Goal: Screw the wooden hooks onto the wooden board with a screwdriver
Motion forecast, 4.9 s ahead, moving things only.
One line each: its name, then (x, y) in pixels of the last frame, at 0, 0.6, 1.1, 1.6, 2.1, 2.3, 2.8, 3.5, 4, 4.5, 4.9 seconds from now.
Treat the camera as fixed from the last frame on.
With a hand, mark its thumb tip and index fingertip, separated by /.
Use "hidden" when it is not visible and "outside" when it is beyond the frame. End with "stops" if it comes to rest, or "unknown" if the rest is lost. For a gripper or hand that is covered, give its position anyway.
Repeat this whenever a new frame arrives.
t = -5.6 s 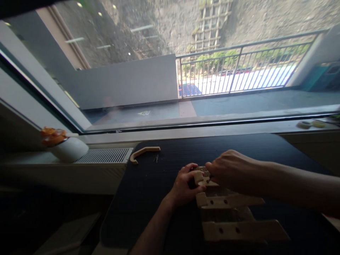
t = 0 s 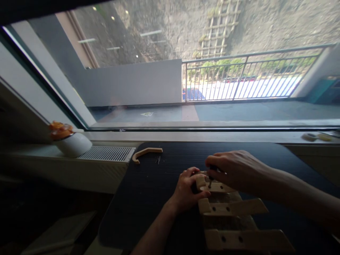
black-handled screwdriver: (212, 172) (212, 172) (214, 173) (212, 175) (212, 181) (214, 180) (213, 177) (212, 175) (212, 179) (212, 179) (212, 169)
left hand: (209, 196)/(206, 177) (209, 196)/(206, 178) (209, 196)/(206, 178) (209, 195)/(207, 177) (209, 196)/(206, 177) (208, 195)/(206, 177) (209, 195)/(206, 178) (209, 195)/(206, 177) (209, 196)/(206, 177) (208, 195)/(206, 177) (213, 183)/(207, 162)
right hand: (212, 169)/(216, 173) (208, 168)/(216, 171) (210, 163)/(218, 169) (206, 165)/(216, 170) (223, 181)/(221, 186) (214, 170)/(224, 174) (212, 173)/(218, 175) (208, 167)/(217, 171) (221, 177)/(221, 183) (218, 177)/(217, 178) (212, 174)/(207, 172)

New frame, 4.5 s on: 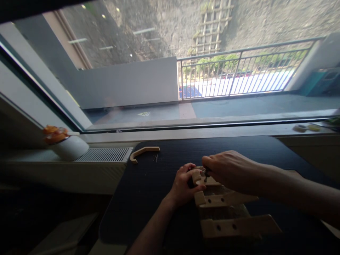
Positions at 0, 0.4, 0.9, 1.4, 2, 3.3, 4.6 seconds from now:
black-handled screwdriver: (206, 172) (205, 163) (203, 166) (210, 168) (209, 166) (212, 170) (209, 170)
left hand: (204, 188)/(201, 172) (207, 176)/(201, 156) (207, 166)/(204, 155) (210, 165)/(213, 157) (210, 163)/(210, 155) (210, 164)/(216, 160) (206, 165)/(212, 158)
right hand: (212, 170)/(211, 171) (205, 167)/(200, 166) (240, 172)/(230, 172) (236, 174)/(228, 172) (237, 172)/(229, 172) (236, 172)/(227, 169) (235, 174)/(226, 172)

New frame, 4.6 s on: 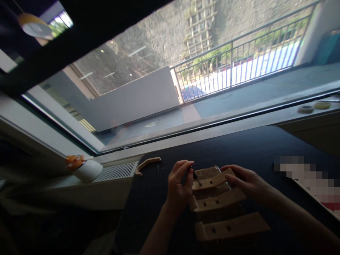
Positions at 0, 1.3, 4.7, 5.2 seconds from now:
black-handled screwdriver: (194, 175) (232, 143) hidden hidden
left hand: (191, 170)/(195, 163) (193, 192)/(189, 172) (209, 180)/(208, 184) (212, 182)/(213, 185)
right hand: (224, 174)/(219, 173) (223, 150)/(222, 146) unknown

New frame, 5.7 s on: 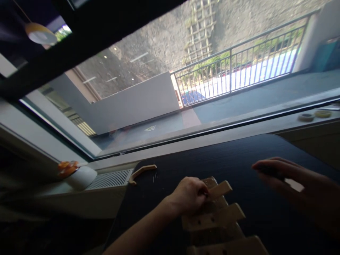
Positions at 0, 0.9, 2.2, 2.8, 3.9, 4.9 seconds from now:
black-handled screwdriver: (270, 171) (219, 189) (211, 181) (200, 179) (202, 183) (200, 184)
left hand: (205, 197)/(211, 197) (209, 198)/(210, 200) (209, 198)/(210, 198) (210, 198)/(207, 200) (207, 201)/(204, 198) (209, 203)/(204, 198)
right hand: (263, 174)/(253, 167) (218, 193)/(214, 191) (208, 186)/(205, 185) (199, 177)/(193, 174) (206, 180)/(204, 182) (205, 179)/(204, 181)

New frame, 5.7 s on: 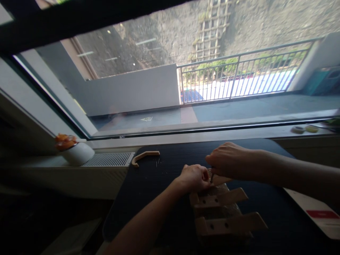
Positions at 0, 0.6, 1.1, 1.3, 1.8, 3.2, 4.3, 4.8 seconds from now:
right hand: (216, 168)/(218, 169) (217, 167)/(218, 167) (222, 171)/(218, 173) (223, 169)/(218, 173) (221, 171)/(215, 173) (219, 170)/(217, 171) (223, 173)/(223, 176) (223, 170)/(215, 167)

